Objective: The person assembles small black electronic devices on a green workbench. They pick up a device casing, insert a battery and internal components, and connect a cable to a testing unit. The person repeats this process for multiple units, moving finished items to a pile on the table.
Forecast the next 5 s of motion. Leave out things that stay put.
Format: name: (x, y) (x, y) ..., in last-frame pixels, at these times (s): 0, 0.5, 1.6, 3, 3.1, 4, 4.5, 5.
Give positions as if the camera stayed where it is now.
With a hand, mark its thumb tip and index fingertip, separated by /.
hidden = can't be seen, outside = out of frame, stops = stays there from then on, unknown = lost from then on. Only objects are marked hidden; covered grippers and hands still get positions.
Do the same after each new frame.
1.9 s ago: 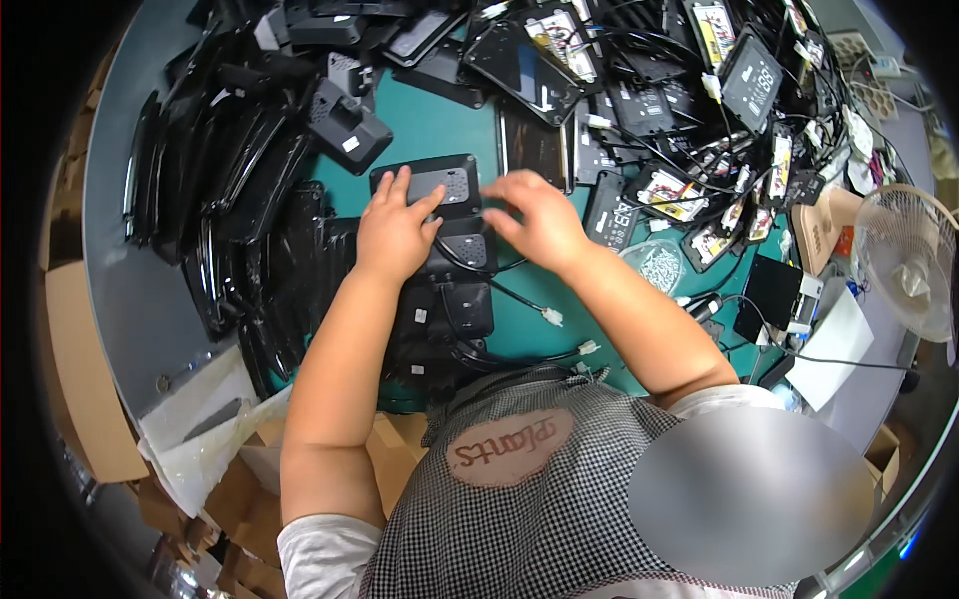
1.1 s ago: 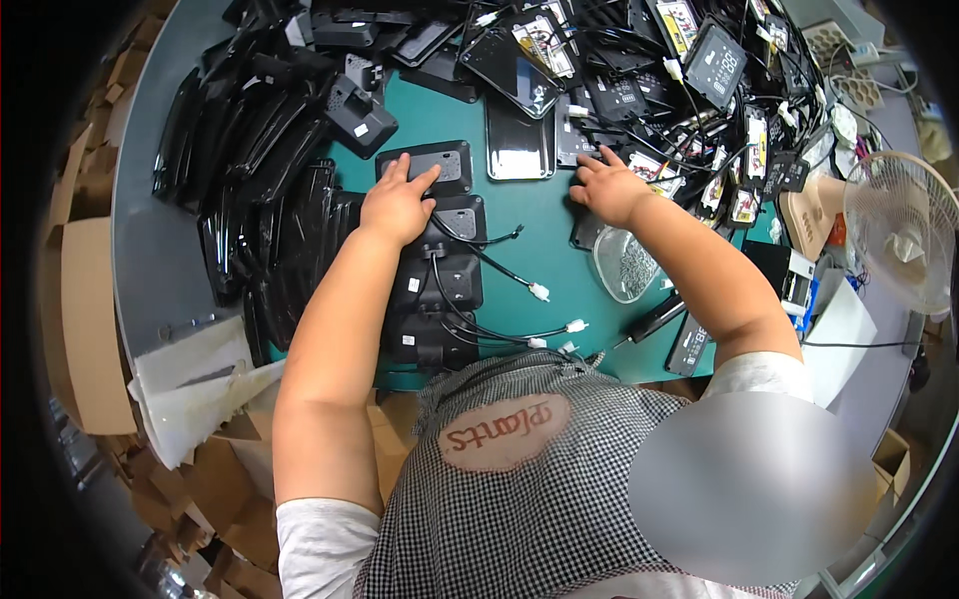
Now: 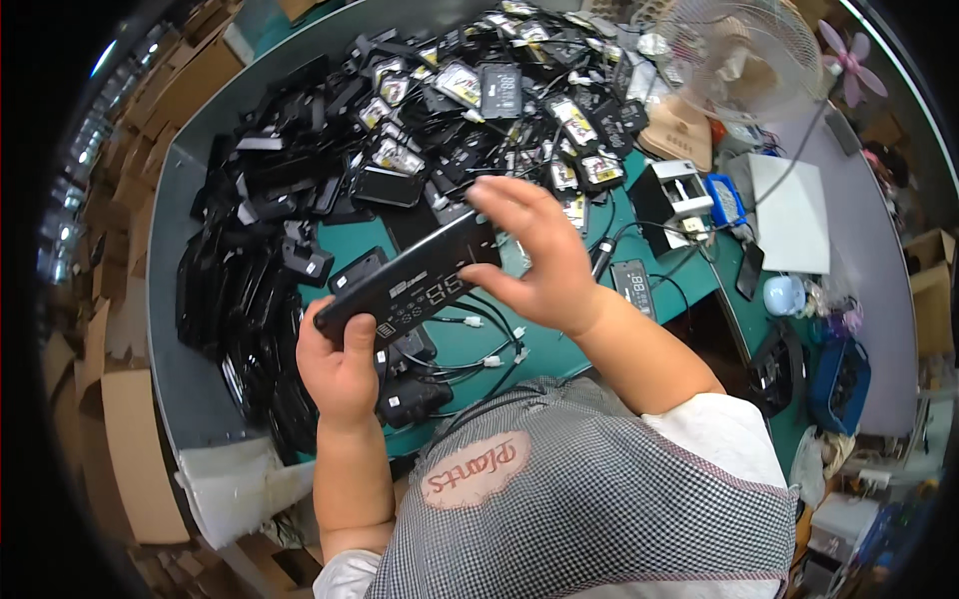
black display module with cable: (408, 282) (426, 275) (413, 231) (441, 213) (436, 215) (432, 258) (449, 277) (440, 297)
left hand: (370, 315)/(361, 305) (379, 303)/(368, 293) (372, 224)/(362, 228) (405, 205)/(398, 218) (401, 211)/(395, 221) (379, 280)/(384, 263) (399, 304)/(409, 293) (417, 324)/(425, 320)
right hand: (471, 271)/(469, 202) (714, 145)/(717, 141) unknown

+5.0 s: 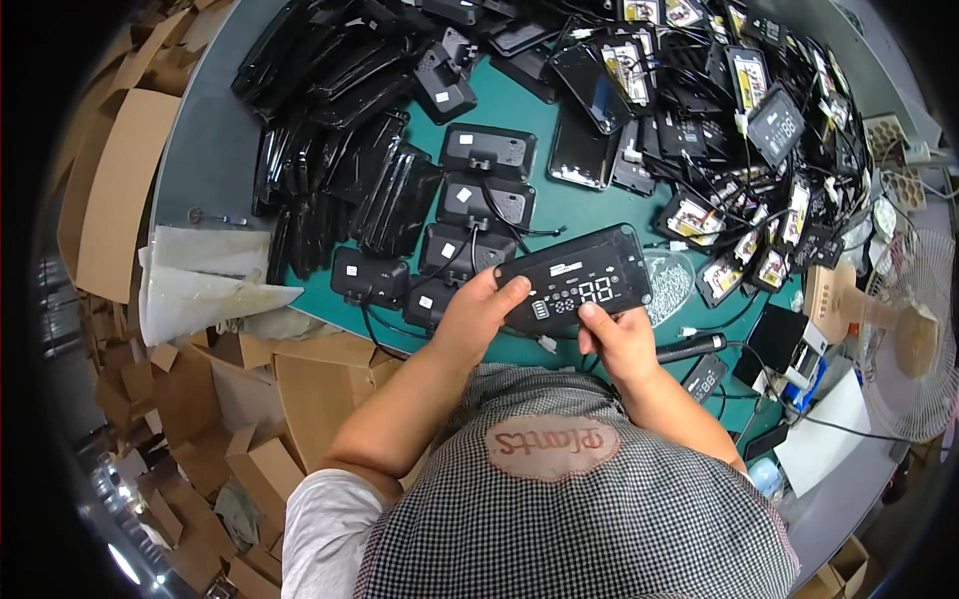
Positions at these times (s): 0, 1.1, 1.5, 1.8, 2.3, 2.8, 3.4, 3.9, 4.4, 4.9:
black display module with cable: (572, 279) (655, 245) (645, 263) (650, 285) hidden hidden (578, 332) hidden hidden hidden
glossy dark screen cover: (583, 147) (579, 155) (575, 194) (602, 295) (616, 336) (622, 349) (596, 321) (577, 302) (514, 234) (523, 267)
left hand: (522, 278)/(531, 273) (573, 174)/(563, 141) (545, 184)/(552, 180) (567, 310)/(547, 316) (586, 393)/(614, 310) (590, 402)/(616, 322) (534, 365)/(545, 334) (559, 363)/(552, 266) (513, 281)/(488, 214) (517, 303)/(506, 240)
right hand: (583, 305)/(579, 301) (664, 265)/(651, 266) (652, 282)/(639, 273) (629, 317)/(621, 295) (606, 373)/(600, 344) (641, 369)/(617, 348) (644, 331)/(633, 313) (598, 325)/(575, 302) (537, 166)/(541, 161) (487, 107)/(500, 104)

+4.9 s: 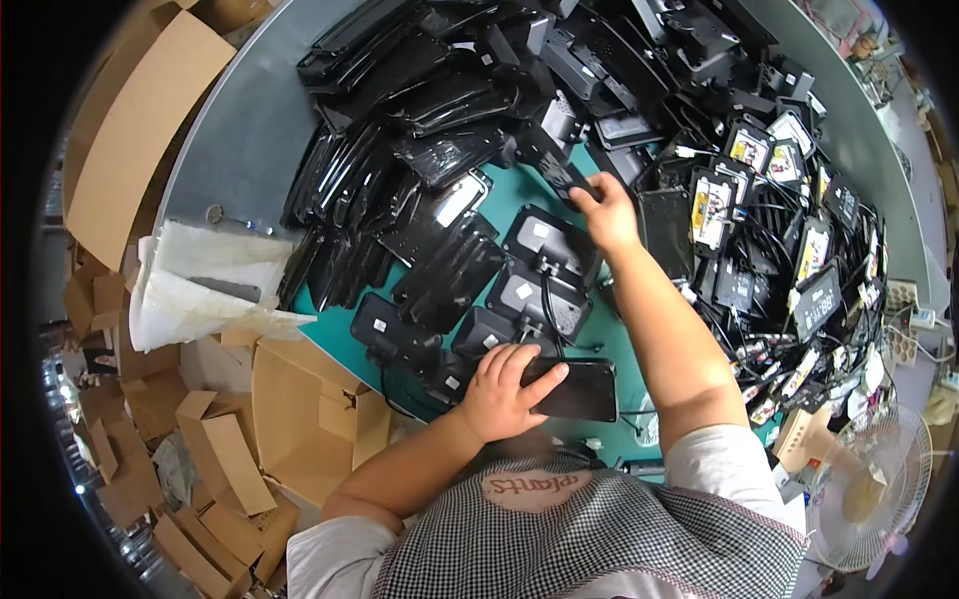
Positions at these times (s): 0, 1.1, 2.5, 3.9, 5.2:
glossy dark screen cover: (569, 389) (610, 424) (618, 496) hidden hidden
black plastic back casing: (554, 165) (660, 463) (653, 518) (596, 253) (585, 204)
left hand: (546, 410)/(566, 367) (595, 480)/(587, 395) (588, 545)/(613, 455) (554, 346)/(550, 320) (580, 250)/(587, 219)
right hand: (570, 195)/(582, 193) (628, 489)/(644, 476) (619, 545)/(669, 434) (618, 249)/(621, 225) (713, 255)/(720, 246)

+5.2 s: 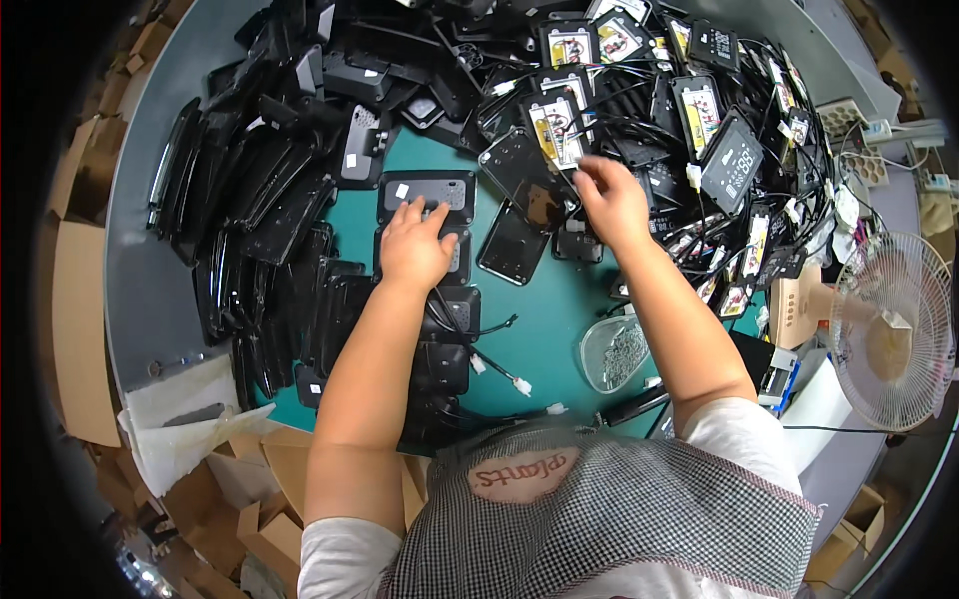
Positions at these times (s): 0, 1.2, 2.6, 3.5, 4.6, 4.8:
black display module with cable: hidden (588, 438) (588, 385) hidden (549, 433) (533, 413)
glossy dark screen cover: hidden hidden (531, 422) (586, 455) hidden hidden
left hand: (450, 239)/(443, 205) (549, 451)/(543, 426) (501, 439)/(506, 433) (560, 489)/(577, 453) (488, 471)/(485, 444) (482, 443)/(481, 418)
right hand: (580, 176)/(585, 163) (606, 487)/(603, 403) (571, 425)/(560, 403) (587, 484)/(577, 466) (635, 428)/(635, 384) (614, 413)/(603, 388)

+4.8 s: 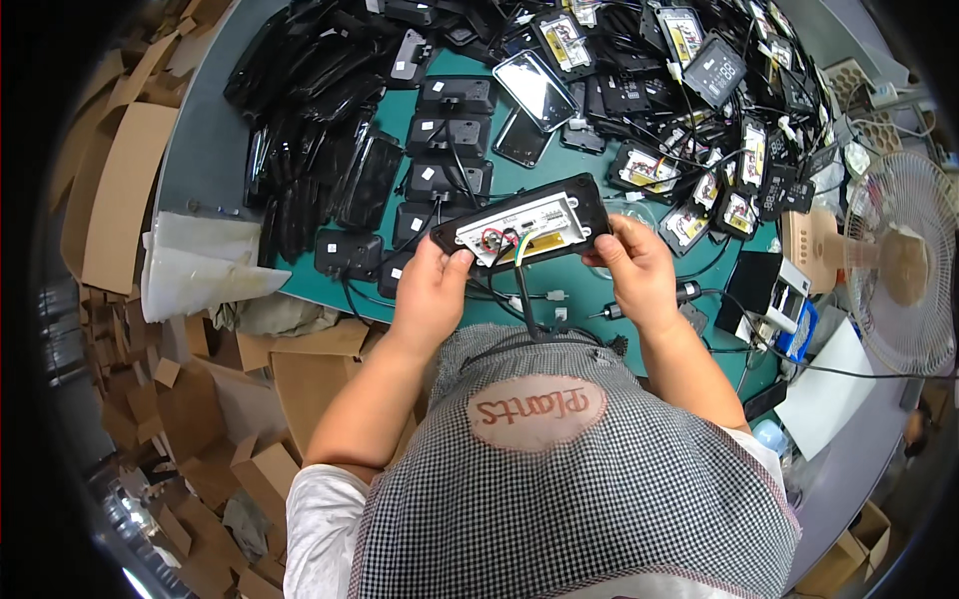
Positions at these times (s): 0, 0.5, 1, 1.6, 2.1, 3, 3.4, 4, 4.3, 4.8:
black display module with cable: (520, 226) (525, 264) hidden hidden hidden hidden hidden hidden hidden hidden
glossy dark screen cover: hidden hidden (483, 169) (482, 182) (475, 169) (538, 247) (514, 221) (517, 234) (516, 237) (553, 288)
black plastic back casing: (411, 57) (411, 57) (411, 57) (408, 59) (448, 85) (571, 261) (546, 210) (551, 228) (548, 230) (589, 279)
left hand: (468, 253)/(471, 230) (485, 344)/(523, 264) (493, 220)/(451, 154) (483, 218)/(457, 161) (489, 214)/(434, 147) (539, 315)/(534, 226) (536, 290)/(484, 206) (532, 301)/(478, 216) (537, 301)/(479, 221) (555, 371)/(529, 250)
right hand: (599, 234)/(590, 218) (590, 231)/(580, 222) (533, 226)/(522, 225) (428, 58)/(441, 66) (475, 88)/(482, 82) (580, 291)/(572, 298) (551, 306)/(545, 260) (557, 284)/(557, 266) (563, 291)/(565, 277) (589, 339)/(587, 199)

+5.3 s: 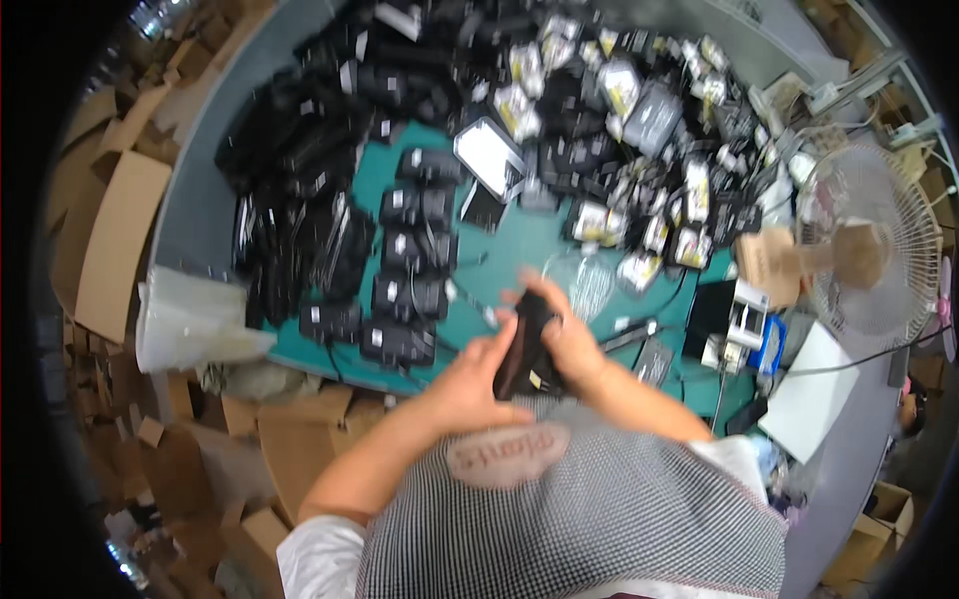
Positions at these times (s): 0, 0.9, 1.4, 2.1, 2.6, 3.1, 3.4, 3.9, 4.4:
glossy dark screen cover: (521, 346) (528, 315) hidden hidden hidden hidden hidden hidden hidden
black plastic back casing: (545, 347) (542, 317) (521, 282) (543, 305) (489, 293) (493, 294) (493, 293) (493, 293) hidden
black display module with cable: hidden hidden hidden hidden (604, 224) (604, 224) (613, 224) (712, 163) (646, 214)
left hand: (527, 418)/(511, 317) (526, 327)/(510, 302) (499, 322)/(495, 297) (514, 302)/(503, 278) (465, 323)/(465, 300) (484, 331)/(491, 302) (481, 333)/(490, 301) (483, 331)/(490, 301) (599, 268)/(608, 231)
right hand: (550, 329)/(534, 272) (542, 264)/(566, 267) (545, 305)/(543, 268) (559, 304)/(564, 285) (507, 292)/(510, 273) (575, 254)/(577, 243) (578, 227)/(568, 219) (754, 183)/(750, 168) (667, 284)/(675, 294)

